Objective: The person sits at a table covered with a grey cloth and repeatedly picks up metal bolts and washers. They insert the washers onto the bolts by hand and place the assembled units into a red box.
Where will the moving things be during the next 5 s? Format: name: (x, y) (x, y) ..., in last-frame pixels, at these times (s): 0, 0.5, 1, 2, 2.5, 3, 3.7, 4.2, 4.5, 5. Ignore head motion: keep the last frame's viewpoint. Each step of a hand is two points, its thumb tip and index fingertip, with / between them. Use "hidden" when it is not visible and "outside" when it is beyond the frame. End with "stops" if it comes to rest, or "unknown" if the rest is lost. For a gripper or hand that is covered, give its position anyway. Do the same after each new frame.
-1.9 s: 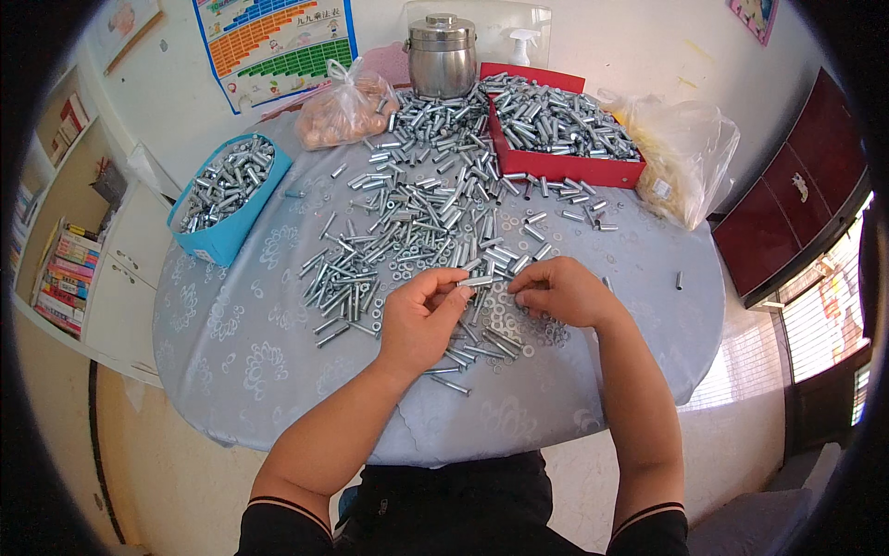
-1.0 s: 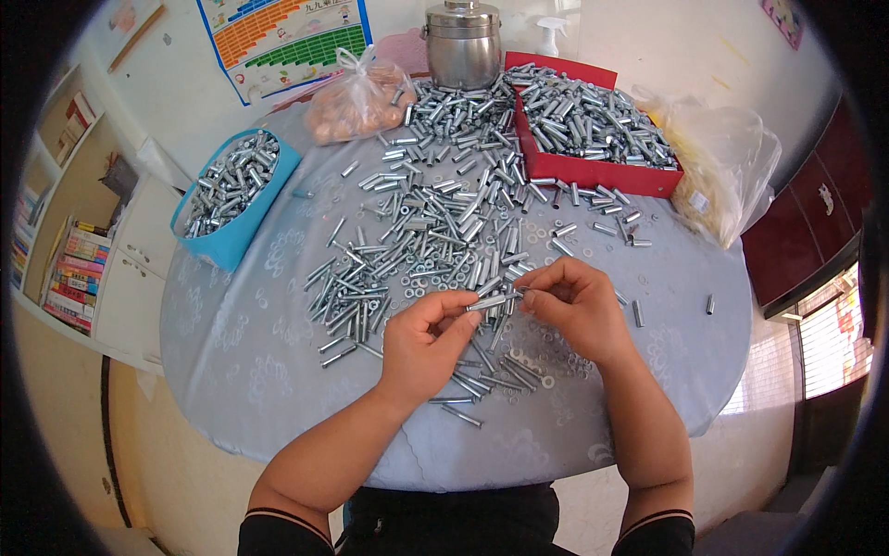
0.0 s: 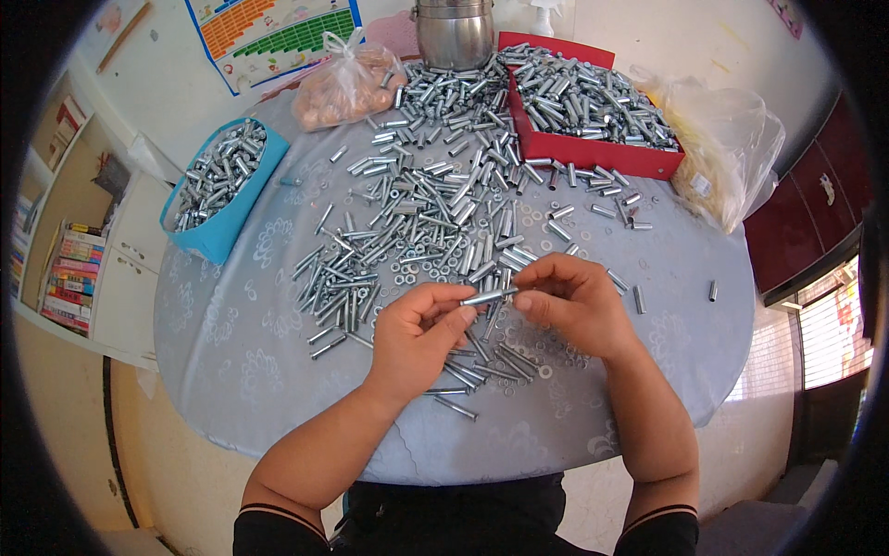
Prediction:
silver bolt with metal sleeve: (483, 297) (478, 293) (481, 294) (484, 297) (482, 297) (460, 280) (429, 262) (428, 261) (419, 258) (444, 272)
left hand: (467, 314)/(471, 293) (464, 310)/(468, 290) (466, 311)/(470, 290) (469, 313)/(473, 295) (468, 311)/(472, 293) (446, 295)/(450, 280) (413, 276)/(418, 261) (411, 276)/(413, 259) (402, 272)/(407, 257) (429, 287)/(432, 270)
right hand: (518, 307)/(518, 294) (513, 322)/(511, 312) (514, 316)/(514, 307) (515, 298)/(518, 286) (522, 295)/(518, 284) (557, 257)/(556, 256) (502, 301)/(494, 287) (469, 314)/(468, 305) (472, 322)/(471, 311) (495, 285)/(499, 275)

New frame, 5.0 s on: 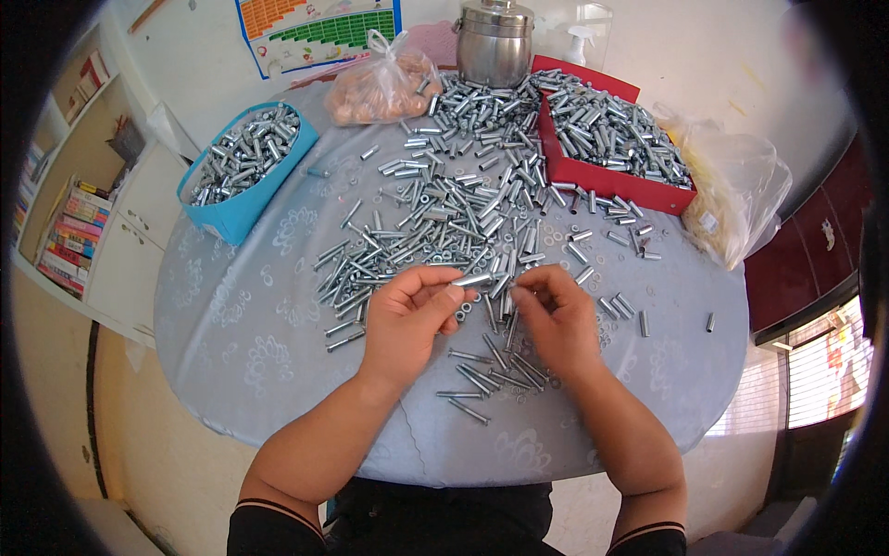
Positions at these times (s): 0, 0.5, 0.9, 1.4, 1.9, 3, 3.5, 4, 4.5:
silver bolt with metal sleeve: (472, 279) (488, 295) (488, 293) (493, 300) (493, 301) (494, 304) (494, 304) (495, 305) (498, 311)
small silver hex nut: (513, 286) (517, 294) (523, 291) (522, 298) (523, 300) (521, 303) stops
left hand: (457, 292)/(461, 276) (473, 305)/(478, 289) (471, 303)/(476, 287) (477, 310)/(482, 293) (478, 313)/(482, 294) (477, 313)/(484, 297) (477, 313)/(484, 297) (478, 314)/(485, 297) (483, 325)/(486, 304)
right hand: (516, 297)/(521, 288) (519, 303)/(520, 282) (523, 302)/(522, 281) (522, 304)/(519, 295) (535, 291)/(527, 293) (521, 321)/(524, 308) (525, 310)/(521, 304) stops

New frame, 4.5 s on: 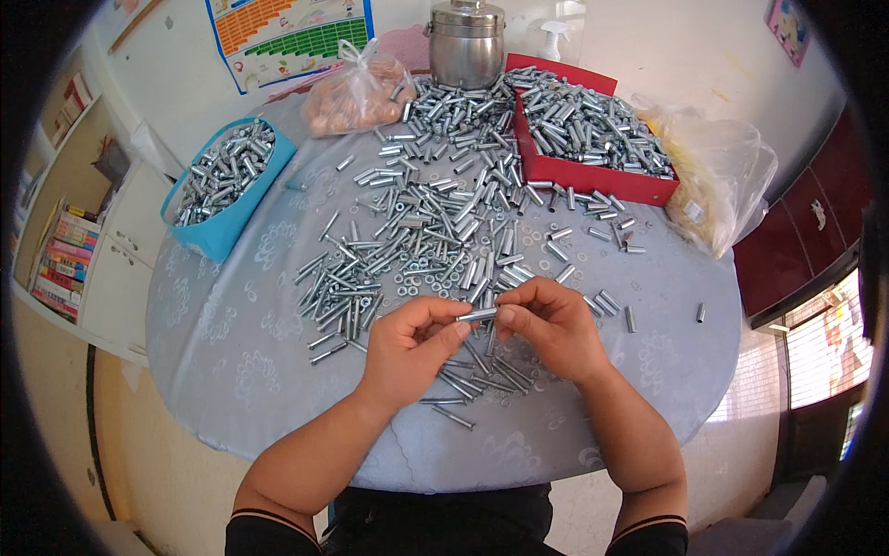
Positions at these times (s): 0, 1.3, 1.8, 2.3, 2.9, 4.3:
silver threaded bolt: (457, 364) (457, 364) (457, 364) (453, 363) (449, 329) (459, 308)
left hand: (462, 331)/(465, 310) (429, 302)/(432, 284) (409, 288)/(411, 279) (436, 353)/(435, 339) (434, 336)/(428, 327) (442, 313)/(443, 305)
right hand: (504, 313)/(500, 309) (558, 247)/(544, 232) (547, 264)/(535, 259) (547, 265)/(536, 263) (527, 307)/(515, 294) (505, 312)/(506, 296)

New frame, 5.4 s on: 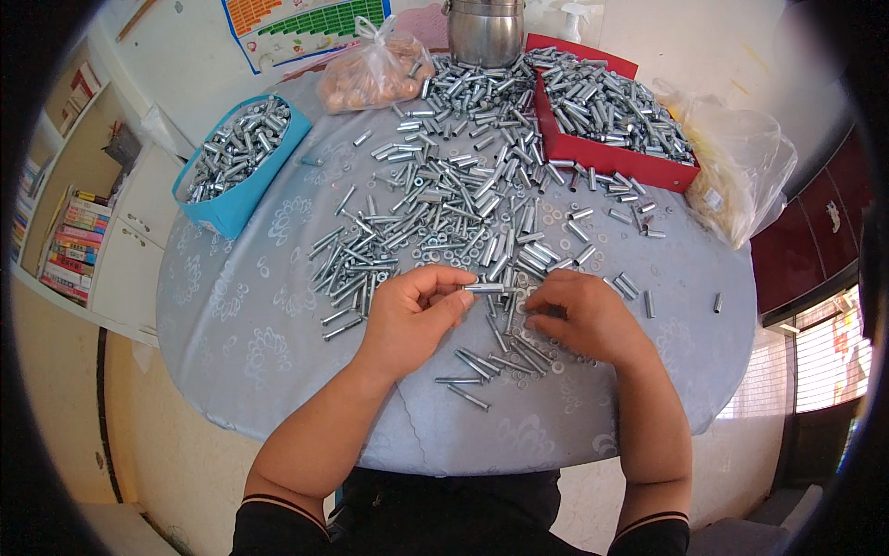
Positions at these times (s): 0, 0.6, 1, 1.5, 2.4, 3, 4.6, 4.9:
silver threaded bolt: (483, 288) (485, 289) (490, 292) (489, 289) (492, 293) (473, 273) (487, 286) (465, 264)
silver metal sleeve: (486, 288) (486, 289) (491, 292) (490, 290) (493, 294) (474, 273) (488, 286) (466, 264)
small flat metal washer: hidden hidden (525, 285) (515, 287) (513, 289) (492, 269) (508, 283) (485, 260)
left hand: (468, 300)/(473, 279) (468, 299)/(472, 281) (473, 303)/(476, 285) (474, 302)/(477, 286) (476, 305)/(481, 289) (457, 284)/(461, 268) (471, 298)/(476, 281) (448, 279)/(453, 263)
right hand: (538, 323)/(539, 311) (539, 328)/(539, 316) (532, 282)/(531, 281) (525, 294)/(525, 290) (522, 293)/(517, 285) (515, 322)/(517, 313) (518, 295)/(518, 277) (527, 285)/(523, 271)

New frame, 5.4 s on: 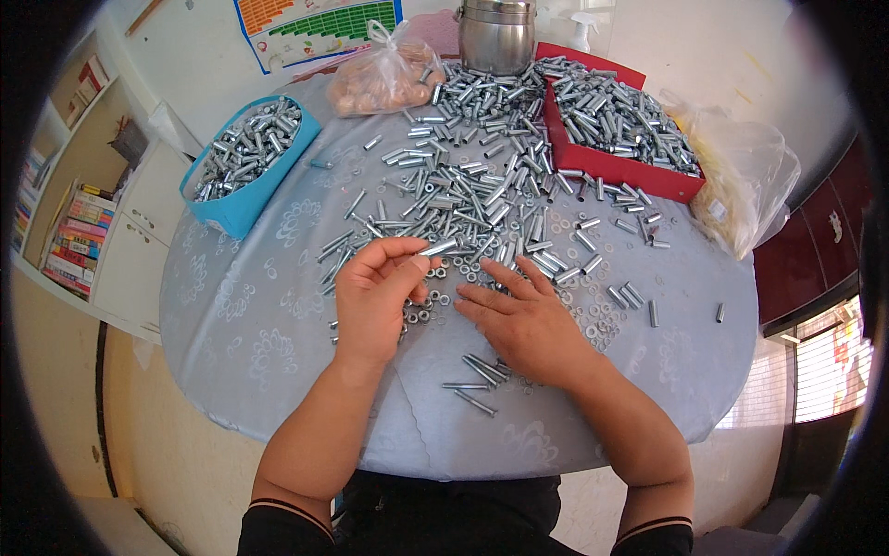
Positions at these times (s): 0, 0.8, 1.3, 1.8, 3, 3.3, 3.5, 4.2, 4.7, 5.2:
silver threaded bolt: (438, 247) (486, 283) (492, 289) (494, 293) (499, 297) stops
silver metal sleeve: (439, 247) (487, 283) (494, 289) (495, 293) (500, 297) stops
small flat metal washer: (457, 243) (507, 281) (514, 288) (515, 292) (521, 297) (523, 297) hidden hidden hidden hidden
small silver hex nut: hidden (517, 278) (518, 285) (525, 290) (528, 297) (529, 298) (525, 300) (523, 298) (523, 304) hidden
left hand: (421, 261)/(424, 245) (469, 293)/(474, 276) (475, 301)/(480, 283) (476, 305)/(481, 286) (482, 308)/(485, 289) (482, 308)/(487, 291) (483, 308)/(488, 290) (481, 307)/(486, 288) (484, 310)/(488, 291) (484, 311)/(488, 295)
right hand: (494, 326)/(472, 306) (524, 287)/(523, 267) (529, 284)/(521, 275) (522, 303)/(519, 288) (528, 295)/(528, 295) (529, 307)/(528, 296) (531, 307)/(529, 296) (526, 303)/(525, 296) (528, 310)/(529, 295) (530, 295)/(521, 296)

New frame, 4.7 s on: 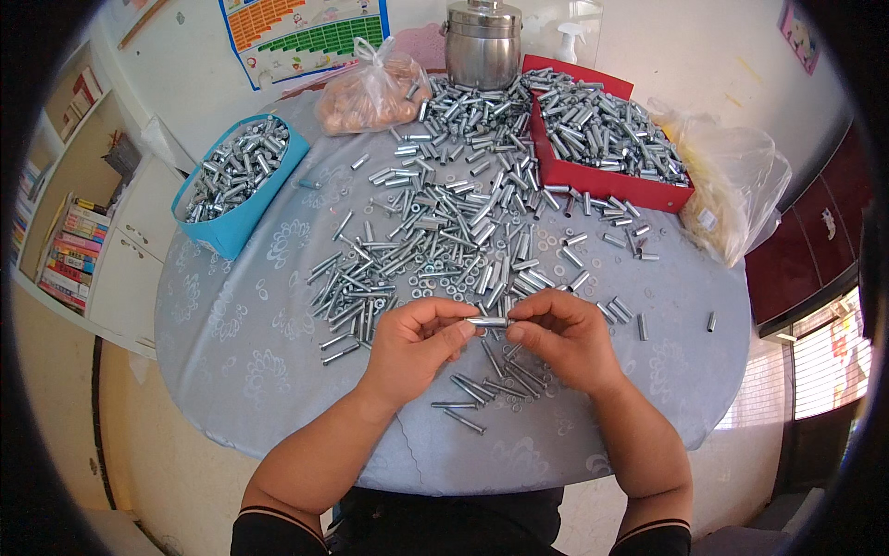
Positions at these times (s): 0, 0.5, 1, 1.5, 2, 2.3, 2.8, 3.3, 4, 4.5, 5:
silver threaded bolt: (486, 322) (490, 320) (492, 358) hidden hidden hidden hidden hidden hidden hidden hidden
silver metal sleeve: (488, 322) (492, 320) (492, 358) hidden hidden hidden hidden hidden hidden hidden hidden
silver threaded bolt: hidden hidden hidden hidden hidden hidden hidden hidden (472, 300) (479, 310) (486, 326)
silver metal sleeve: hidden hidden hidden hidden hidden hidden hidden hidden (514, 296) (504, 307) (498, 326)
left hand: (470, 331)/(475, 312) (470, 331)/(475, 315) (451, 310)/(452, 292) (447, 306)/(451, 291) (413, 280)/(416, 269) (448, 315)/(457, 293) (468, 330)/(482, 303) (465, 331)/(470, 315) (452, 310)/(450, 301) (458, 317)/(460, 307) (480, 333)/(484, 310)
right hand: (514, 329)/(515, 315) (516, 314)/(508, 316) (521, 327)/(516, 328) (550, 281)/(539, 264) (531, 301)/(526, 292) (538, 295)/(532, 287) (540, 290)/(537, 281) (528, 306)/(530, 288) (533, 305)/(533, 290) (523, 314)/(523, 296) (514, 318)/(511, 311)

